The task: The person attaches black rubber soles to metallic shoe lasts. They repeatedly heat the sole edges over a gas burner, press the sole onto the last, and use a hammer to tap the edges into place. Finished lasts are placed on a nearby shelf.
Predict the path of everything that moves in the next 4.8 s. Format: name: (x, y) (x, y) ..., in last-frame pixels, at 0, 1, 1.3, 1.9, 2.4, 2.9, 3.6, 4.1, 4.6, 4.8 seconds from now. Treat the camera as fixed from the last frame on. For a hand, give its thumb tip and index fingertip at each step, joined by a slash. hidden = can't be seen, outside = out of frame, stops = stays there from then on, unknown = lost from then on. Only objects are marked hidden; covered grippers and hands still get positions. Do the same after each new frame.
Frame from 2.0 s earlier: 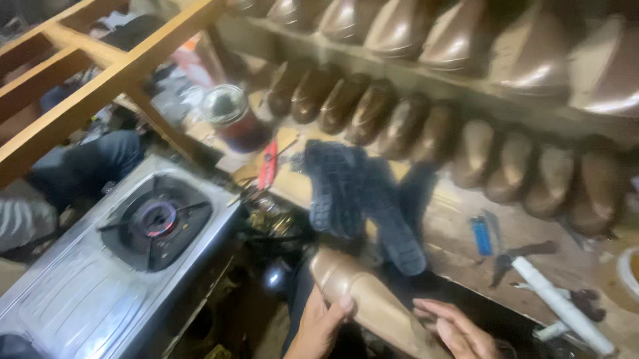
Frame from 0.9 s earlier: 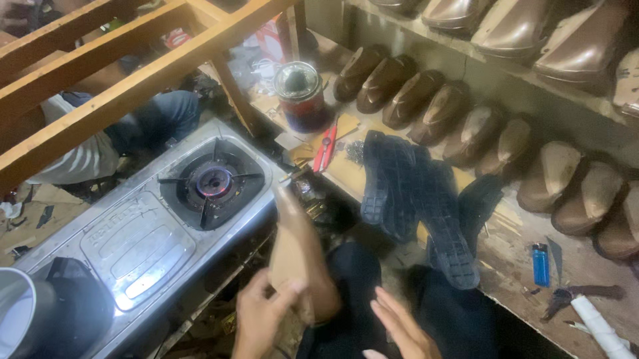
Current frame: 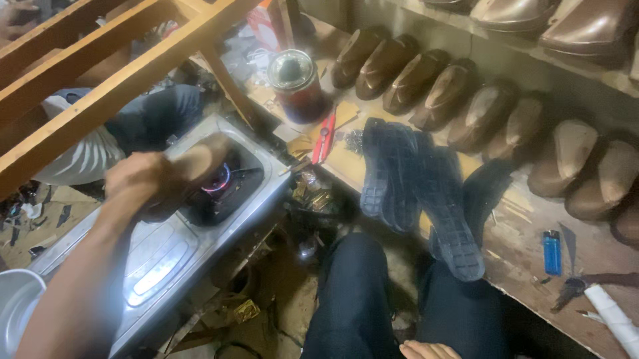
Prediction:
metallic bronze shoe on a last: (185, 175) (226, 170) (338, 315) (417, 337) (419, 334) (395, 323) stops
black rubber sole: hidden hidden hidden hidden hidden (348, 217) (306, 245) (295, 233) (249, 182) (228, 174)
black rubber sole with grid pattern: (449, 214) (449, 214) (449, 214) (449, 214) (449, 214) (449, 214) (470, 191) (480, 213) stops
left hand: (183, 170)/(166, 171) (212, 188)/(199, 177) (320, 304)/(321, 306) (411, 325)/(413, 301) (405, 320)/(408, 298) (340, 243)/(354, 212) (287, 238)/(304, 230) (308, 240)/(323, 242) (258, 265)/(260, 247) (239, 241)/(235, 225)
right hand: (391, 347)/(395, 334) (400, 355)/(396, 346) (484, 291)/(489, 272) (494, 258)/(486, 228) (403, 235)/(403, 208) (438, 208)/(430, 188) (475, 190)/(486, 161) (319, 270)/(325, 239) (273, 195)/(284, 194) (247, 179)/(255, 177)

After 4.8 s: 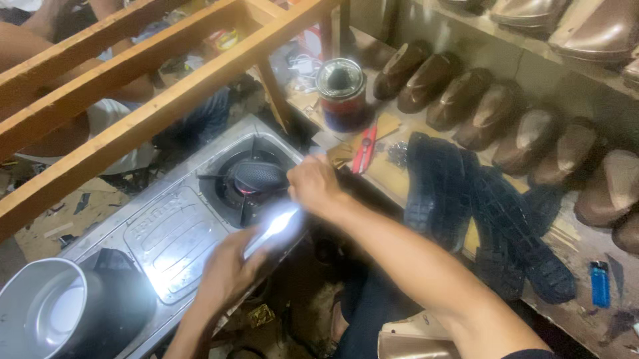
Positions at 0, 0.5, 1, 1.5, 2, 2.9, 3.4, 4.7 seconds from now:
metallic bronze shoe on a last: (414, 339) (414, 339) (414, 339) (414, 339) (469, 355) (440, 353) (448, 358) outside
black rubber sole: (265, 179) (240, 168) (256, 186) (302, 186) (519, 347) outside outside outside
left hand: (269, 247)/(264, 230) (228, 191)/(222, 188) (237, 198)/(238, 196) (372, 299)/(372, 275) outside/(495, 327) (420, 339)/(445, 326) outside/(453, 340) outside
right hand: (283, 186)/(290, 184) (284, 183)/(274, 168) (283, 204)/(273, 179) (297, 195)/(301, 179) outside/(511, 313) outside outside outside

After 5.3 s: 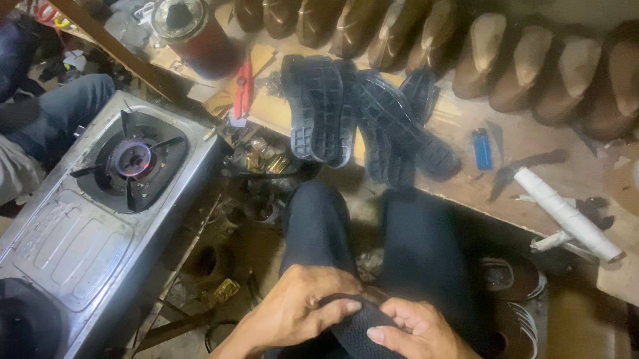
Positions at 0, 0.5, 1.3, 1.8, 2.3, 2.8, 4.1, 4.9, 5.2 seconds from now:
metallic bronze shoe on a last: (367, 301) (368, 303) (366, 307) (373, 249) (373, 249) (380, 264) (382, 265) (382, 257) (379, 282)
black rubber sole: (359, 327) (360, 333) (356, 340) (382, 281) (386, 289) (390, 309) (390, 285) (389, 281) (381, 299)
left hand: (354, 309)/(358, 292) (348, 312)/(353, 295) (346, 320)/(350, 306) (324, 288)/(321, 274) (363, 297)/(359, 274) (376, 301)/(368, 294) (378, 273)/(381, 229) (393, 275)/(381, 239) (385, 295)/(381, 268)
right hand: (375, 335)/(372, 326) (375, 338)/(376, 334) (371, 334)/(375, 336) (426, 285)/(418, 248) (394, 274)/(396, 255) (399, 312)/(403, 292) (399, 281)/(405, 267) (399, 290)/(406, 269) (393, 301)/(401, 286)

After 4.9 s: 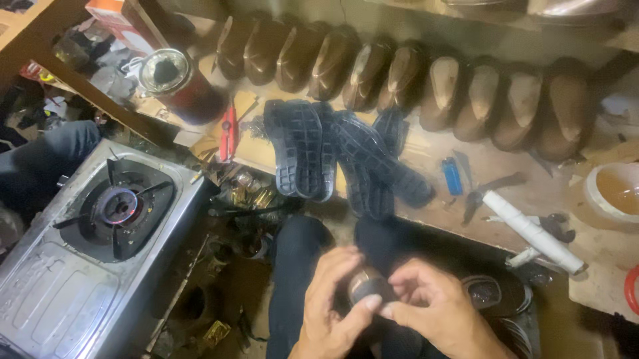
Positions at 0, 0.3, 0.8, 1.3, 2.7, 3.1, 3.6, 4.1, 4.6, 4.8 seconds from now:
metallic bronze shoe on a last: (365, 281) (365, 306) (351, 310) (351, 322) (372, 296) (355, 311) (364, 316) (366, 322) (348, 323) (378, 317)
black rubber sole: (375, 304) (369, 324) (357, 334) (343, 341) (375, 316) (380, 336) (398, 349) (395, 340) (390, 358) (404, 329)
left hand: (377, 298)/(363, 264) (372, 319)/(366, 293) (345, 326)/(339, 298) (346, 340)/(339, 322) (360, 327)/(368, 285) (386, 328)/(387, 293) (403, 338)/(400, 296) (394, 348)/(392, 311) outside/(394, 314) (387, 338)/(388, 297)
right hand: (386, 312)/(392, 291) (382, 324)/(388, 309) (364, 344)/(373, 320) (358, 340)/(369, 329) (393, 316)/(399, 300) (396, 323)/(403, 310) (414, 338)/(417, 311) (414, 343)/(422, 334) (404, 347)/(408, 338) (427, 323)/(419, 293)

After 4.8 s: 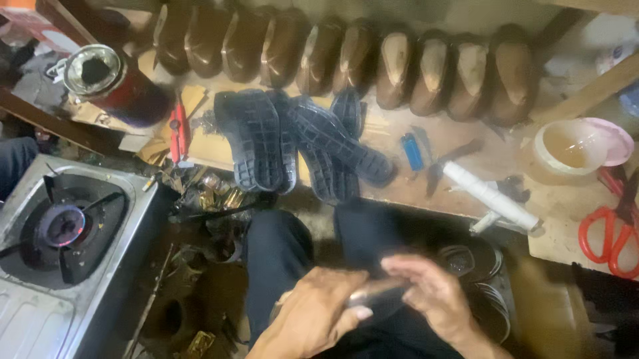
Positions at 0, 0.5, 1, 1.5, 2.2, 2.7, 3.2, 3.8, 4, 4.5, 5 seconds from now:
metallic bronze shoe on a last: (354, 297) (357, 296) (365, 294) (374, 302) (369, 301) (323, 305) (337, 312) (350, 320) (355, 313) (361, 304) (352, 284)
black rubber sole: (379, 304) (336, 277) (340, 291) (346, 299) (345, 298) (338, 290) (356, 302) hidden hidden hidden hidden
hammer with white-wrapped handle: (482, 190) (482, 190) (482, 190) (482, 190) (482, 190) (468, 182) (413, 305) (421, 305) (419, 302) (409, 283) (413, 289)
left hand: (363, 315)/(362, 276) (370, 286)/(332, 212) (322, 262)/(343, 215) (343, 268)/(342, 230) (316, 259)/(333, 234) (315, 245)/(324, 232) (325, 233)/(335, 232) (353, 252)/(345, 244) (356, 254)/(348, 243) (382, 294)/(341, 245) (379, 297)/(354, 232)
right hand: (401, 295)/(392, 267) (378, 321)/(362, 282) (385, 307)/(359, 266) (388, 299)/(362, 279) (369, 302)/(362, 269) (463, 189)/(455, 166) (389, 288)/(379, 273) (395, 294)/(390, 290) (398, 290)/(398, 290) (387, 277)/(387, 279) (402, 290)/(396, 270)

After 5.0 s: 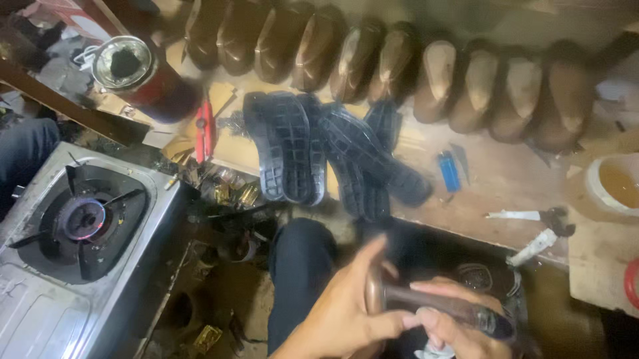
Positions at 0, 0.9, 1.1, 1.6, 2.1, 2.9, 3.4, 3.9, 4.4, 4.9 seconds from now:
metallic bronze shoe on a last: (374, 304) outside outside (374, 297) (349, 279) (350, 288) (353, 291) (355, 327) (361, 327) (364, 328)
black rubber sole: hidden hidden hidden hidden (372, 283) (373, 281) (375, 279) (374, 305) (384, 316) (388, 319)
hammer with white-wrapped handle: (439, 317) outside (506, 355) outside outside (432, 329) (417, 299) (435, 324) (433, 320) (435, 306)
left hand: (404, 323)/(379, 249) outside/(429, 346) outside/(417, 308) (362, 311)/(396, 321) (349, 299)/(382, 305) (360, 319)/(369, 301) (362, 330)/(362, 305) (344, 269)/(351, 256) (366, 287)/(366, 279) (373, 300)/(372, 290)
right hand: (426, 315)/(419, 291) outside (463, 355)/(447, 315) outside/(430, 323) outside/(398, 348) (403, 316)/(403, 316) (396, 280)/(408, 308) (414, 318)/(401, 310) (409, 321)/(407, 316) (416, 308)/(408, 300)

